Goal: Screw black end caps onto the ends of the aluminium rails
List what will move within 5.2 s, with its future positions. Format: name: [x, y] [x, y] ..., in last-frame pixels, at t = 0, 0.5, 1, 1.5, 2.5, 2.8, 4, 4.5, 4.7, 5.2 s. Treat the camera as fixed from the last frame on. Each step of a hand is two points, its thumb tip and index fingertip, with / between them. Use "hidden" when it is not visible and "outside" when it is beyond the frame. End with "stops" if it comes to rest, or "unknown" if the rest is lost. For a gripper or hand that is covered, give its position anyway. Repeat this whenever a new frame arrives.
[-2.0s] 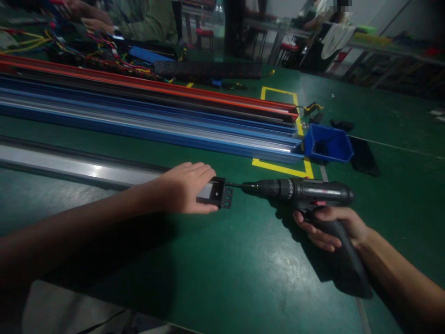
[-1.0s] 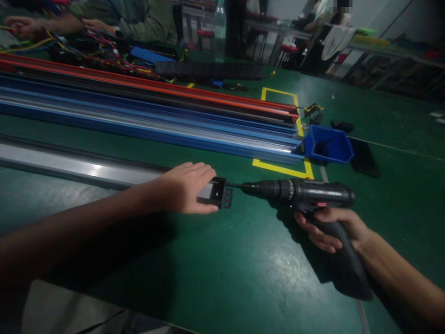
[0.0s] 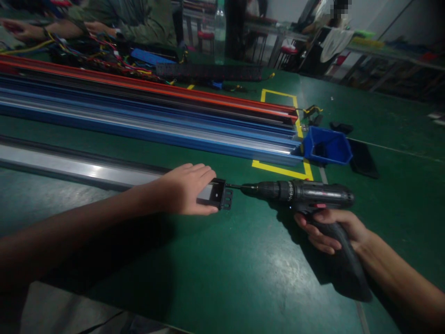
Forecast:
black and silver aluminium rail: [97, 172] [97, 171] [97, 172] [98, 171] [97, 171] [97, 171] [93, 171] [91, 170] [90, 171] [74, 169]
right hand: [315, 219]/[303, 224] [316, 218]/[304, 225] [315, 218]/[301, 222] [315, 219]/[303, 224] [316, 219]/[301, 222] [316, 219]/[300, 222] [316, 219]/[298, 221] [320, 222]/[299, 223] [323, 223]/[302, 225] [323, 224]/[302, 225]

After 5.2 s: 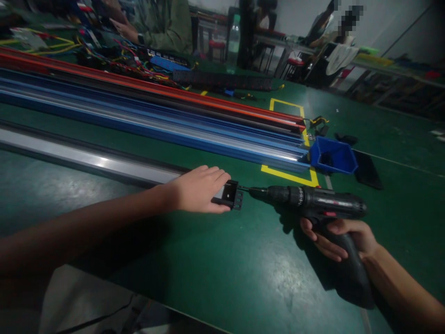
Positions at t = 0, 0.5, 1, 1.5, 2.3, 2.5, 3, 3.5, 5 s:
black and silver aluminium rail: [106, 163] [107, 162] [112, 164] [117, 165] [117, 166] [117, 165] [118, 166] [123, 167] [119, 166]
right hand: [330, 229]/[310, 229] [321, 220]/[310, 230] stops

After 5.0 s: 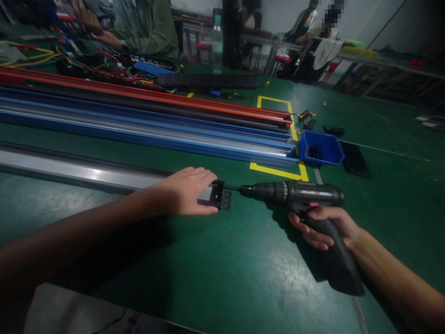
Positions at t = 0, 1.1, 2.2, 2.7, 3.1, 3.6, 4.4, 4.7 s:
left hand: [215, 208]/[214, 185] [215, 208]/[214, 187] [216, 209]/[214, 187] [215, 208]/[213, 186] [211, 208]/[225, 194] stops

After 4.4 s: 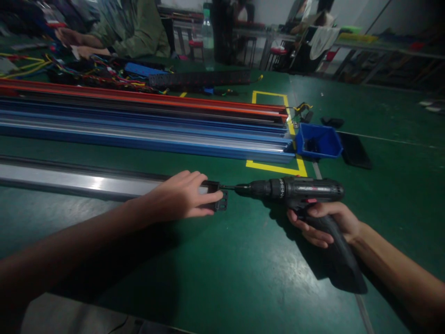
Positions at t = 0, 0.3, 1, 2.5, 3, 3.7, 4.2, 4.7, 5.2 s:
black cordless drill: [309, 193] [310, 194] [311, 196] [325, 216] [321, 227] [321, 228] [320, 228] [322, 227] [397, 268]
black and silver aluminium rail: [92, 183] [92, 183] [93, 189] [83, 180] [85, 180] [92, 180] [92, 180] [84, 180] [31, 176]
left hand: [210, 209]/[219, 193] [208, 211]/[219, 193] [207, 211]/[222, 198] [213, 208]/[220, 191] [212, 208]/[221, 190] [212, 208]/[220, 191] [211, 208]/[219, 191] [213, 208]/[221, 191] [212, 210]/[224, 184]
right hand: [308, 213]/[294, 218] [311, 215]/[295, 220] [314, 219]/[299, 224] [327, 233]/[305, 235] [327, 247]/[305, 248] [325, 249]/[303, 251] [320, 247]/[305, 251] [320, 247]/[300, 250] [355, 274]/[319, 260]

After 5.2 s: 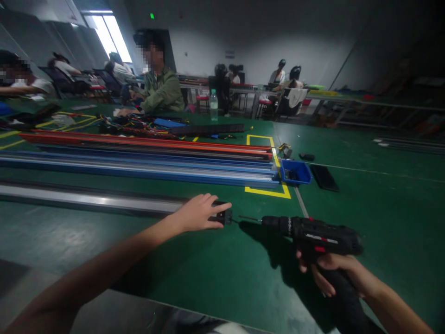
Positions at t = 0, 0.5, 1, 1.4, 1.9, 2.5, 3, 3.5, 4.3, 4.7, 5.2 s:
black cordless drill: [321, 239] [365, 280] [352, 258] [356, 258] [353, 254] [365, 258] stops
black and silver aluminium rail: [97, 200] [93, 201] [82, 200] [87, 201] [105, 205] [99, 218] [83, 234] [96, 228] stops
blue and silver aluminium rail: [129, 171] [129, 171] [129, 171] [129, 171] [129, 171] [129, 171] [129, 171] [129, 171] [116, 173] [114, 176] [113, 179]
left hand: [220, 225]/[228, 205] [178, 219]/[183, 196] [143, 208]/[146, 196] [154, 216]/[157, 200] [177, 223]/[175, 204] [202, 233]/[197, 211] [205, 239]/[201, 215] [164, 178]/[160, 165] [150, 180]/[147, 172] [147, 183]/[145, 175] [144, 186]/[142, 178]
right hand: [318, 260]/[299, 257] [365, 286]/[349, 261] [362, 259]/[350, 247] [370, 266]/[355, 250] [354, 254]/[343, 228] [273, 233]/[276, 212] [278, 238]/[281, 215] [270, 200]/[275, 179] [253, 194]/[255, 178] [254, 197]/[255, 179] [255, 200]/[256, 183]

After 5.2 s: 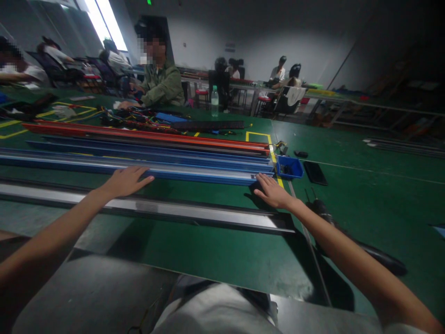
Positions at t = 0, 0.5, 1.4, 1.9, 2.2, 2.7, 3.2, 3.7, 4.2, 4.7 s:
blue and silver aluminium rail: [127, 169] [129, 171] [135, 174] [136, 177] [136, 179] [138, 182] [138, 185] [137, 186] stops
right hand: [253, 191]/[255, 176] [254, 194]/[255, 180] [256, 200]/[257, 184] [258, 201]/[258, 187] [259, 206]/[259, 189] [260, 214]/[259, 190] [264, 213]/[259, 194] [266, 214]/[259, 196] [268, 216]/[259, 199] [268, 218]/[260, 199]

